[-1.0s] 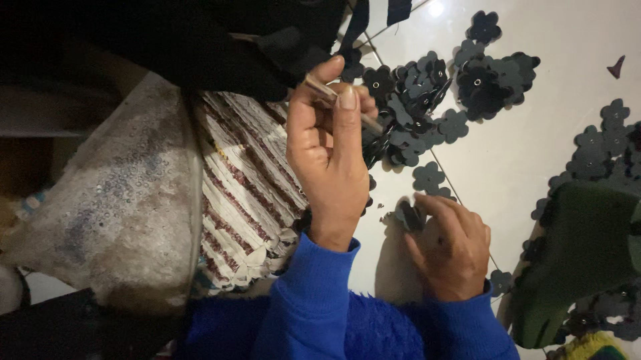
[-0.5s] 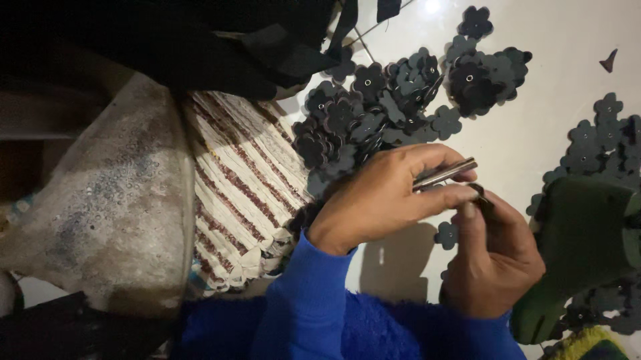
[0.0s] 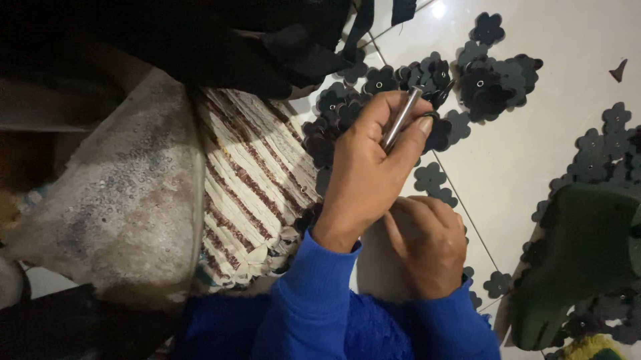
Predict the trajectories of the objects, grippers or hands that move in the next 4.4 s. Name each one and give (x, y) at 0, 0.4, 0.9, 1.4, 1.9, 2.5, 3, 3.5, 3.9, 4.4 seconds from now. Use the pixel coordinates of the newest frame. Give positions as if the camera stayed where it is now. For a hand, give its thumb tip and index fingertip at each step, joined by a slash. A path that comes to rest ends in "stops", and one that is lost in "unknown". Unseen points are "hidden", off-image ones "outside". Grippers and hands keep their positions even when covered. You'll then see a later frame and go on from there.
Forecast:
metal punch rod: (402, 119) (407, 133) (425, 170) (424, 168) (425, 171) (425, 169) (424, 142) (436, 149) stops
dark green shoe last: (575, 254) (575, 254) (575, 254) (575, 254) (575, 254) (575, 254) (575, 254) (575, 254) (575, 254) (555, 246)
black flower cutout: (437, 131) (441, 149) (443, 186) (444, 183) (447, 189) (439, 189) hidden hidden hidden hidden
left hand: (427, 124)/(426, 107) (427, 142)/(429, 126) (440, 178)/(442, 170) (439, 174)/(439, 163) (445, 184)/(444, 172) (436, 181)/(434, 163) (418, 154)/(437, 132) (438, 160)/(445, 142) stops
right hand: (389, 214)/(399, 201) (410, 206)/(418, 196) (443, 194)/(454, 189) (435, 193)/(447, 187) (449, 197)/(455, 191) (438, 200)/(444, 187) (407, 226)/(407, 203) (523, 252)/(544, 237) (538, 278)/(623, 296) (497, 262)/(569, 268)

